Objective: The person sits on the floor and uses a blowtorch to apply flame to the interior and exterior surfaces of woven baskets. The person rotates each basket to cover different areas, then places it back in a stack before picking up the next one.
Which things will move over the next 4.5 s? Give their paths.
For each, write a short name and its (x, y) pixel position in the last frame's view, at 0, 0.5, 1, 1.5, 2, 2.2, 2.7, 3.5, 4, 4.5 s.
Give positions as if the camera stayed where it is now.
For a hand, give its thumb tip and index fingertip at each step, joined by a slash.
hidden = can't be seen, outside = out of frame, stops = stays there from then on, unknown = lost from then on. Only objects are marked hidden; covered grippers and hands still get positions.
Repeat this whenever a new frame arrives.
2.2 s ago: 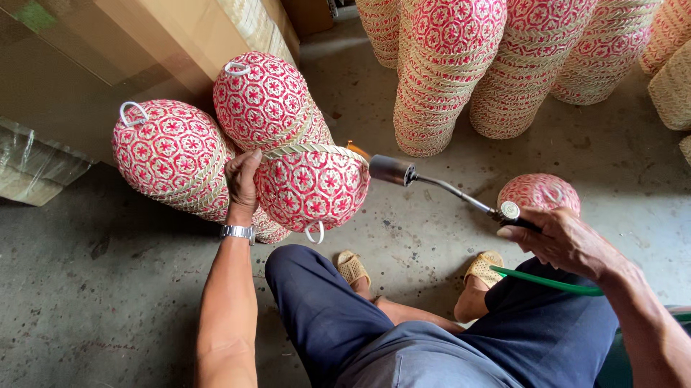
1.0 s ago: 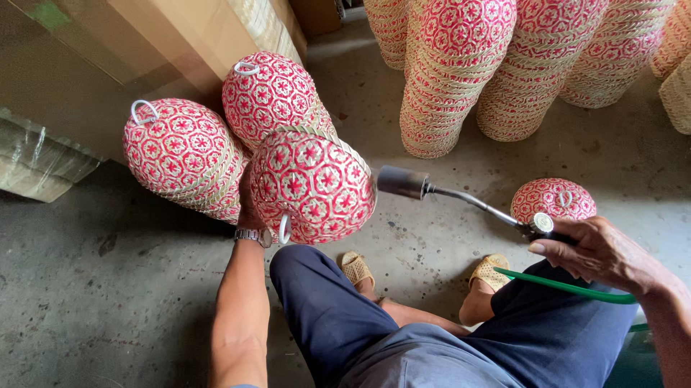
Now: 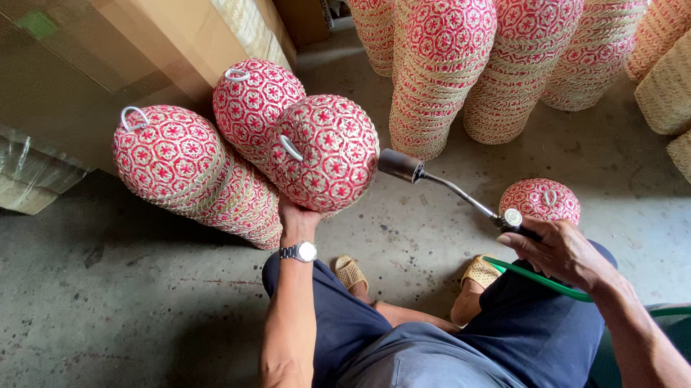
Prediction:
gas blowtorch with green hose: (459, 192) (447, 201) (462, 187) (462, 196) (449, 195) (460, 185) (456, 173) (454, 202) (498, 169) (479, 170)
red patterned woven basket: (323, 153) (328, 147) (324, 146) (327, 158) (328, 157) (336, 163) (361, 170) (350, 151) (360, 162) (337, 150)
left hand: (283, 180)/(302, 165) (278, 179)/(293, 162) (260, 170)/(269, 155) (266, 165)/(278, 155) (278, 175)/(289, 169) (287, 175)/(298, 186) (338, 191)/(344, 192) (317, 171)/(325, 159) (312, 172)/(318, 170) (361, 207)/(363, 201)
right hand: (501, 242)/(515, 249) (492, 243)/(507, 251) (506, 232)/(529, 254) (507, 235)/(527, 256) (493, 239)/(516, 256) (499, 233)/(523, 253) (495, 215)/(521, 235) (498, 245)/(520, 264) (535, 211)/(543, 237) (519, 216)/(539, 237)

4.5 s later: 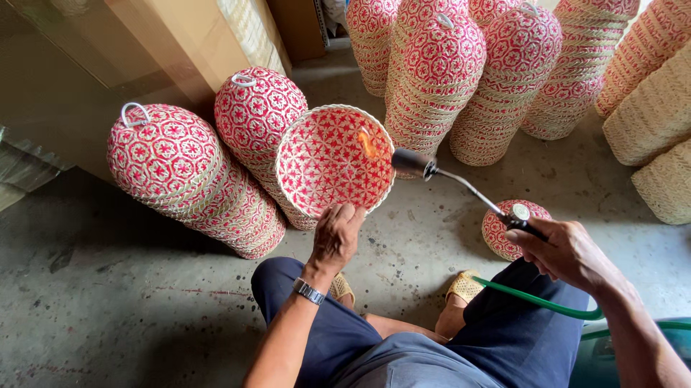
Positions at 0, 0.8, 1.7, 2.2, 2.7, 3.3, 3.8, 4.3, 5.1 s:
gas blowtorch with green hose: (470, 186) (457, 166) (441, 166) (410, 219) (397, 228) (404, 240) (397, 237) (434, 216) (419, 212)
red patterned woven basket: (336, 163) (345, 175) (418, 251) (387, 207) (364, 191) (341, 180) (342, 181) (327, 170) (362, 179)
left hand: (357, 218)/(359, 212) (370, 233)/(372, 227) (368, 233)/(367, 218) (351, 237)/(351, 221) (344, 234)/(331, 214) (330, 228)/(311, 207) (337, 231)/(316, 211) (331, 221)/(309, 205) (342, 224)/(329, 207)
right hand: (506, 231)/(523, 251) (482, 217)/(492, 233) (461, 218)/(470, 214) (443, 253)/(451, 249) (431, 260)/(438, 254) (438, 269)/(445, 264) (427, 270)/(440, 267) (463, 263)/(473, 261) (448, 247)/(459, 248)

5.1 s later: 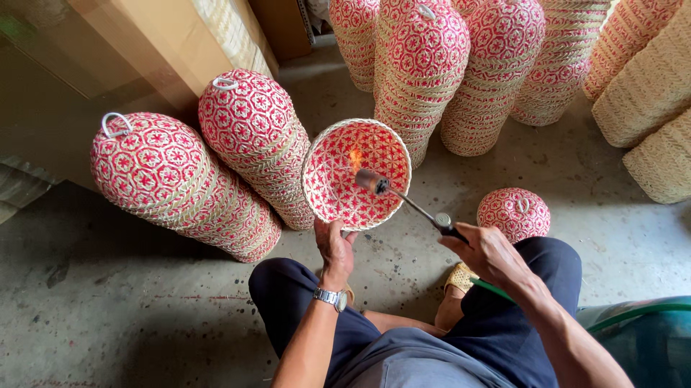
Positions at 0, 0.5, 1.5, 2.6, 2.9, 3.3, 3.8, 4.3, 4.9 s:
gas blowtorch with green hose: (415, 206) (459, 198) (454, 197) (401, 195) (445, 188) (452, 204) (413, 227) (495, 158) (437, 175)
red patterned woven basket: (356, 175) (343, 162) (363, 171) (393, 184) (371, 195) (357, 199) (379, 200) (430, 217) (398, 229)
left hand: (338, 220)/(325, 203) (302, 187)/(305, 183) (322, 190)/(318, 181) (345, 201)/(349, 194) (338, 201)/(334, 191) (318, 202)/(319, 202) (350, 234)/(339, 220) (395, 269)/(382, 245) (353, 253)/(359, 248)
right hand: (445, 240)/(457, 240) (495, 246)/(504, 262) (481, 248)/(490, 256) (437, 240)/(443, 238) (472, 235)/(475, 241) (480, 240)/(497, 260) (451, 260)/(458, 261) (480, 220)/(487, 231) (443, 224)/(448, 235)

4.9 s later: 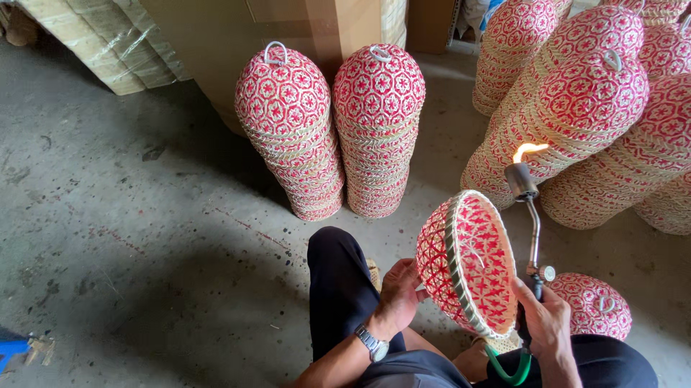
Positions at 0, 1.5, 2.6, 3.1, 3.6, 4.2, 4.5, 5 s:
gas blowtorch with green hose: (536, 232) (519, 222) (562, 229) outside outside outside outside outside
red patterned woven basket: (468, 264) (291, 52) (299, 49) (450, 59) stops
red patterned woven basket: (588, 309) (588, 309) (588, 309) (588, 309) (588, 309) (590, 306) (587, 302) (539, 252)
left hand: (414, 264)/(421, 262) (289, 68)/(250, 31) (290, 104)/(228, 79) (454, 226)/(453, 195) (575, 296)/(588, 279) (609, 335)/(603, 316) (585, 286)/(570, 284) (503, 228)/(510, 232)
right hand: (517, 283)/(517, 296) (514, 280)/(514, 295) (543, 284)/(534, 297) (659, 283)/(641, 291) outside outside/(683, 314) (689, 307)/(678, 310) (668, 297)/(667, 295)

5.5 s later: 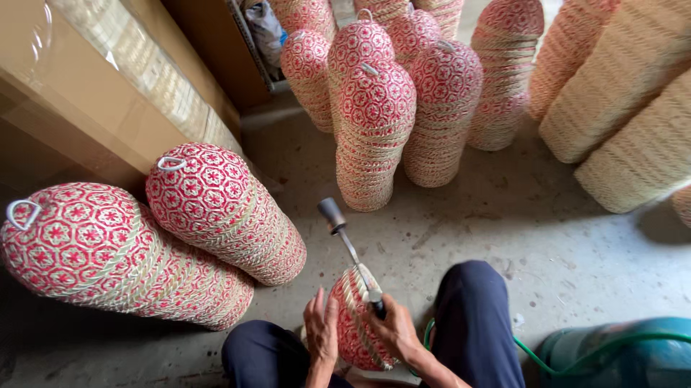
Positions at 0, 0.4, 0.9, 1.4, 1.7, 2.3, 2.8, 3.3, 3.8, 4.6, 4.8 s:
gas blowtorch with green hose: (355, 259) (309, 306) (304, 330) (337, 281) (335, 274) (319, 242) (317, 243) (346, 295) (330, 285) (299, 297) (322, 300)
red patterned woven basket: (356, 321) (340, 353) (323, 362) (275, 372) (238, 331) (288, 330) (296, 311) (225, 285) (234, 294) (278, 296) (274, 295)
red patterned woven basket: (373, 307) (355, 346) (343, 361) (340, 357) (312, 360) outside outside stops
left hand: (332, 303)/(319, 293) (323, 335)/(318, 326) (288, 344)/(286, 334) (240, 384)/(235, 369) outside/(205, 358) outside/(275, 370) (277, 384)/(286, 351) (222, 347)/(204, 337) (211, 355)/(199, 340) (242, 338)/(246, 327) (240, 336)/(242, 325)
right hand: (364, 313)/(371, 310) (333, 362)/(342, 355) (339, 383)/(344, 369) (355, 337)/(363, 319) (360, 329)/(365, 322) (336, 305)/(346, 308) (343, 303)/(355, 302) (387, 337)/(406, 338) (370, 326)/(388, 328) (346, 329)/(365, 327) (362, 330)/(377, 326)

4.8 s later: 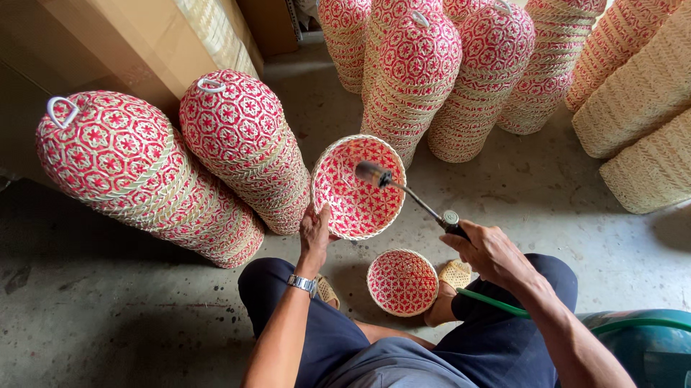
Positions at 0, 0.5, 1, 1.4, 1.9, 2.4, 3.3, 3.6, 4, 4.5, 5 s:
gas blowtorch with green hose: (417, 199) (431, 199) (421, 175) (453, 142) (426, 160) (394, 229) (396, 204) (405, 204) (411, 204) (438, 202) (387, 203)
red patterned woven basket: (358, 188) (340, 189) (353, 196) (391, 203) (407, 253) (376, 215) (355, 213) (342, 213) (344, 215) (340, 208) (369, 205)
left hand: (327, 205)/(327, 198) (311, 211)/(308, 203) (327, 228)/(336, 218) (357, 249)/(357, 234) (371, 228)/(368, 206) (337, 230)/(342, 221) (324, 233)/(315, 218) (308, 224)/(297, 205) (306, 225)/(298, 210) (310, 233)/(309, 222) (341, 236)/(342, 220)
right hand: (446, 237)/(458, 242) (450, 243)/(464, 256) (433, 227)/(440, 232) (448, 205)/(456, 206) (446, 214)/(459, 211) (433, 255)/(443, 255) (428, 238)/(438, 247) (447, 231)/(464, 253) (454, 230)/(471, 252) (468, 230)/(486, 254) (417, 236)/(422, 234)

